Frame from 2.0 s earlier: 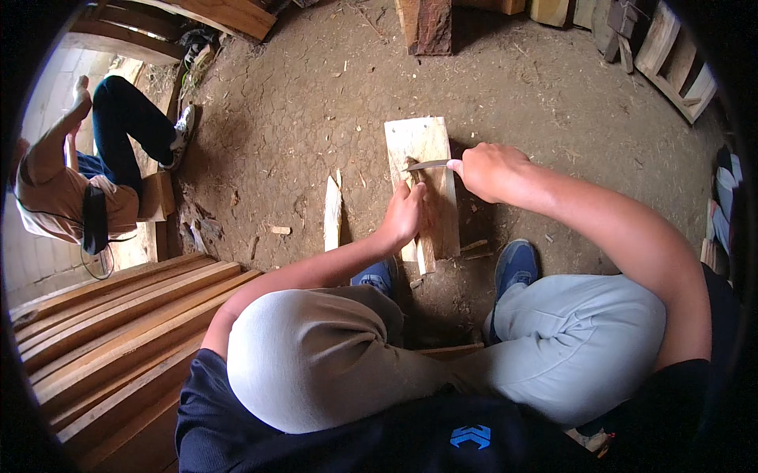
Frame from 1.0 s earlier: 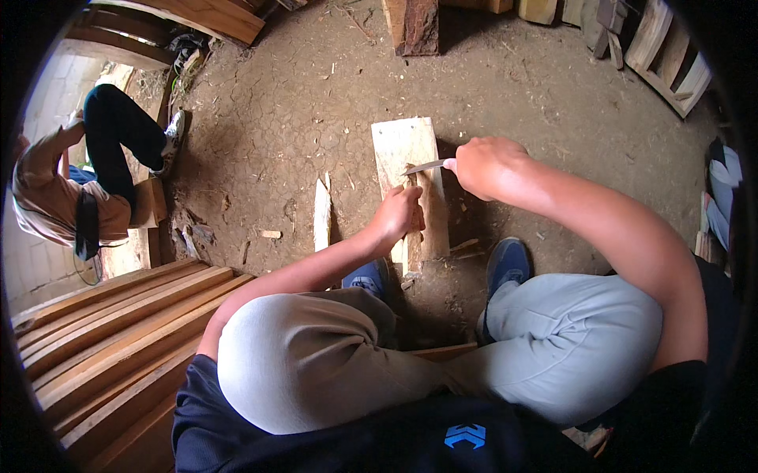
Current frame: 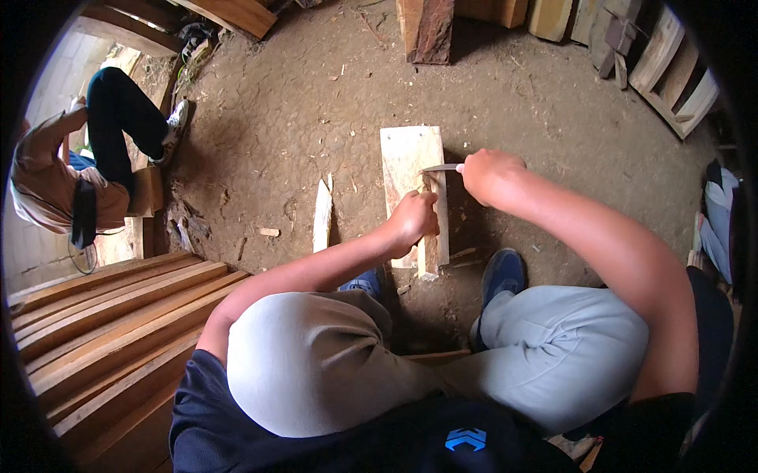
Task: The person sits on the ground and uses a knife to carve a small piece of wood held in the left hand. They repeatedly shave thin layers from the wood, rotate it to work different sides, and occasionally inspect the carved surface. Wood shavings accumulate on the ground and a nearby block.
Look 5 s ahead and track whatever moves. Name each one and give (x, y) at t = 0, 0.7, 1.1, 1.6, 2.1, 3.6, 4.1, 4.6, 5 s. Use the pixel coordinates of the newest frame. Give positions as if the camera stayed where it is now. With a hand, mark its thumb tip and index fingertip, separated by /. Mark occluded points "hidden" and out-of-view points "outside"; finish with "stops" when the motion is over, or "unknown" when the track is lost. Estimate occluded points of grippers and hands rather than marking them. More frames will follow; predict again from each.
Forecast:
small carving knife: (454, 167) (452, 179) (450, 178) (438, 172) (450, 181) (443, 106) (448, 108) (448, 103) (447, 111)
narrow wooden stick with carved tip: (428, 225) (425, 229) (429, 229) (429, 223) (424, 227) (413, 203) (413, 196) (412, 189) (409, 191)
left hand: (438, 216)/(432, 215) (434, 204)/(431, 210) (437, 202)/(436, 211) (437, 211)/(434, 214) (428, 196)/(431, 207) (429, 174)/(414, 162) (422, 162)/(427, 164) (422, 159)/(426, 166) (416, 167)/(416, 180)
right hand: (467, 172)/(480, 178) (466, 180)/(488, 191) (460, 179)/(483, 188) (451, 179)/(464, 184) (461, 181)/(480, 191) (419, 132)/(431, 143) (422, 132)/(429, 135) (427, 122)/(431, 133) (449, 119)/(461, 150)

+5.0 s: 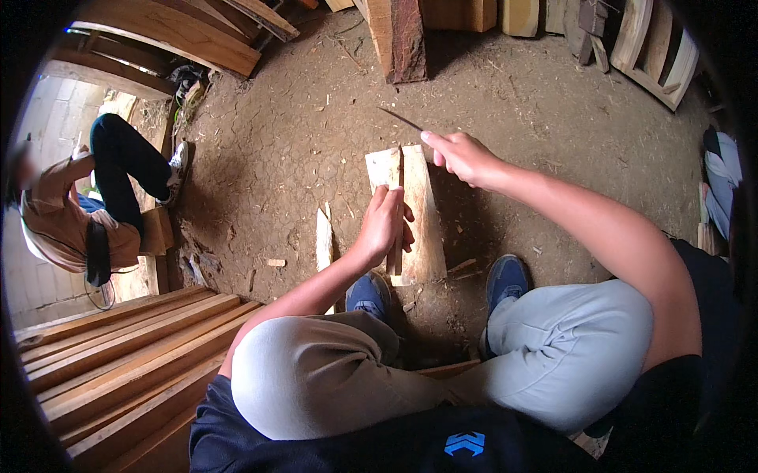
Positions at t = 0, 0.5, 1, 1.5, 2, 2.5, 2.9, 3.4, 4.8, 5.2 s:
small carving knife: (420, 130) (420, 172) (428, 176) (430, 184) (432, 188) (429, 185) (427, 185) (435, 188) (428, 198) (424, 196)
narrow wooden stick with carved tip: (394, 213) (387, 219) (392, 226) (401, 233) (407, 233) (413, 231) (417, 229) (431, 227) (419, 227) (415, 226)
left hand: (397, 189)/(400, 202) (387, 195)/(396, 202) (390, 197)/(399, 213) (400, 204)/(408, 224) (403, 203)/(409, 218) (407, 205)/(415, 218) (411, 202)/(419, 217) (417, 201)/(422, 212) (414, 200)/(415, 212) (413, 199)/(412, 212)
right hand: (423, 138)/(440, 166) (431, 170)/(460, 186) (439, 176)/(464, 186) (442, 181)/(469, 194) (441, 189)/(467, 199) (445, 192)/(460, 195) (450, 195)/(459, 198) (441, 195)/(467, 201) (437, 205)/(455, 218) (431, 204)/(449, 214)

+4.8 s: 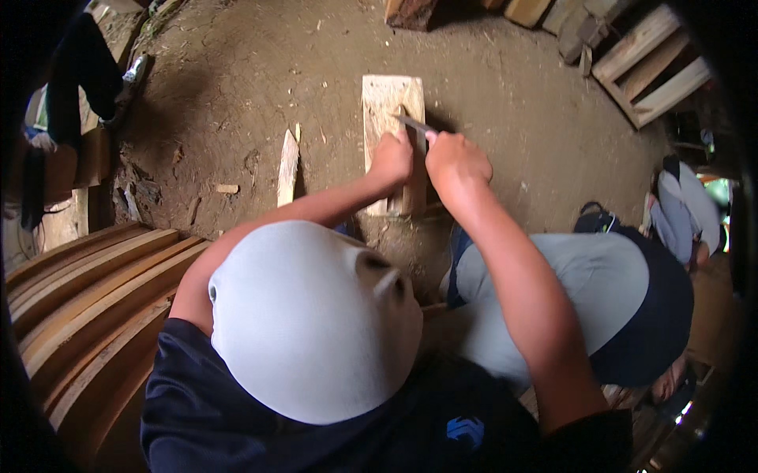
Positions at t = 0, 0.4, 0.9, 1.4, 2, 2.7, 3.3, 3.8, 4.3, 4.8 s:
small carving knife: (424, 129) (420, 126) (423, 111) (426, 126) (427, 116) (463, 74) (545, 11) (550, 15) (556, 5) (534, 11)
narrow wooden stick with carved tip: (399, 160) (397, 157) (399, 157) (394, 162) (395, 164) (392, 149) (443, 49) (470, 57) (471, 43) (450, 41)
left hand: (402, 130)/(395, 145) (403, 130)/(394, 144) (405, 129)/(398, 146) (401, 134)/(393, 148) (403, 136)/(395, 151) (407, 128)/(394, 134) (487, 57)/(459, 41) (506, 53)/(483, 58) (503, 36)/(480, 40) (480, 18)/(464, 37)
right hand: (435, 136)/(445, 154) (429, 134)/(439, 149) (424, 120)/(435, 135) (439, 131)/(450, 145) (440, 121)/(449, 131) (466, 73)/(480, 87) (520, 18)/(507, 29) (522, 16)/(513, 11) (531, 10)/outside (509, 13)/(497, 16)

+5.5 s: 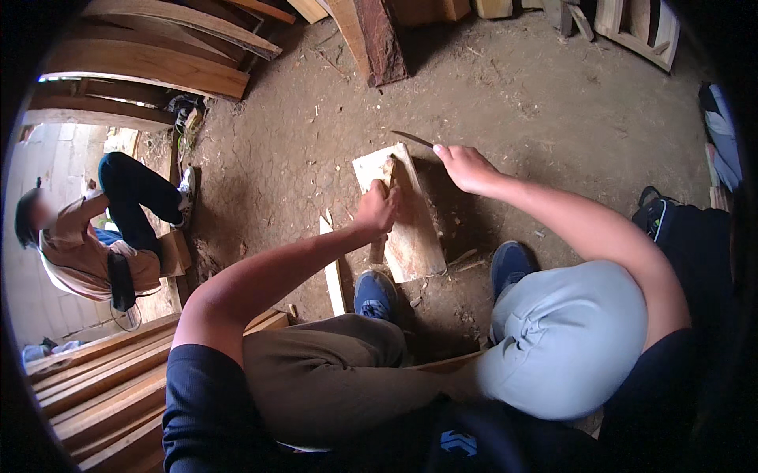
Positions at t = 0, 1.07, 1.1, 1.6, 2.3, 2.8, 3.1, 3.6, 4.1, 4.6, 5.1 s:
small carving knife: (429, 144) (419, 187) (418, 190) (417, 211) (419, 201) (420, 188) (419, 187) (417, 190) (417, 192) (410, 194) (410, 187)
narrow wooden stick with carved tip: (384, 209) (396, 241) (397, 245) (406, 266) (395, 263) (394, 249) (398, 251) (397, 254) (405, 250) (384, 254) (382, 252)
left hand: (398, 186)/(385, 196) (401, 228)/(400, 226) (400, 230)/(400, 229) (408, 250)/(405, 266) (408, 248)/(401, 255) (402, 238)/(401, 238) (406, 235)/(405, 236) (401, 240)/(403, 246) (409, 235)/(408, 241) (391, 222)/(394, 234) (388, 214)/(393, 236)
right hand: (437, 144)/(451, 165) (430, 187)/(453, 187) (428, 190)/(452, 189) (423, 212)/(451, 214) (427, 199)/(457, 198) (428, 186)/(456, 189) (433, 188)/(453, 188) (446, 193)/(453, 195) (450, 207)/(450, 200) (439, 194)/(443, 192) (424, 184)/(445, 183)

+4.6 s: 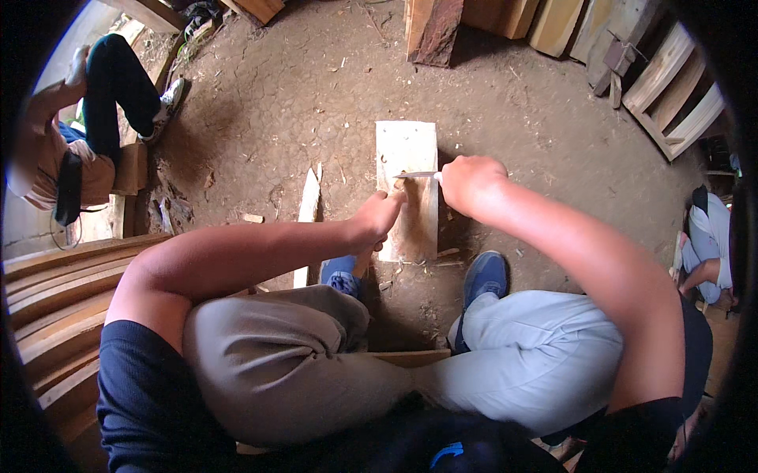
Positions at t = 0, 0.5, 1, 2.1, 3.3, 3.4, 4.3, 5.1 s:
narrow wooden stick with carved tip: (379, 227) (378, 224) (386, 229) (398, 233) (394, 223) (392, 224) (394, 225) (383, 221)
right hand: (461, 186)/(462, 184) (450, 171)/(468, 178) (457, 196)/(457, 192) (439, 181)/(466, 193) (463, 195)/(466, 199) (458, 196)/(462, 198) (463, 196)/(466, 195) (445, 188)/(450, 188)

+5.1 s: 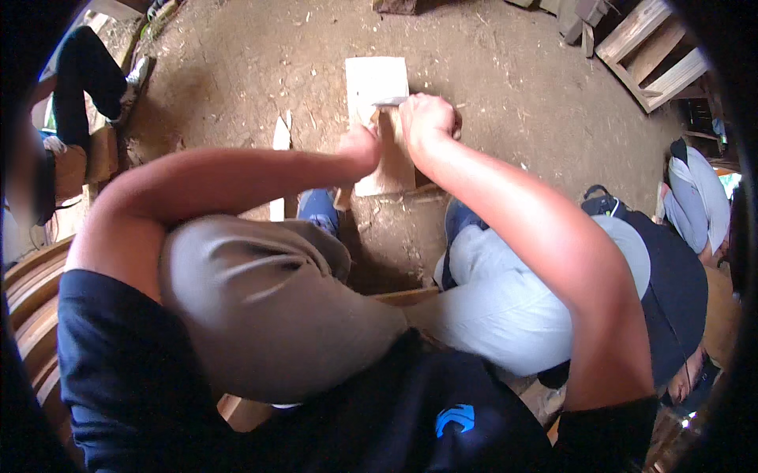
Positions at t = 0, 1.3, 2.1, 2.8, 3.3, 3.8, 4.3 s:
small carving knife: (400, 104) (414, 100) (404, 114) (405, 115) (400, 112) (415, 98) (403, 115)
left hand: (376, 124)/(362, 142) (376, 126)/(362, 145) (385, 123)/(379, 156) (383, 122)/(374, 154) (378, 124)/(365, 143) stops
right hand: (420, 119)/(424, 119) (436, 123)/(440, 119) (431, 144)/(431, 135) (433, 142)/(434, 132) (425, 143)/(423, 135) (443, 118)/(445, 112) (427, 136)/(430, 132)

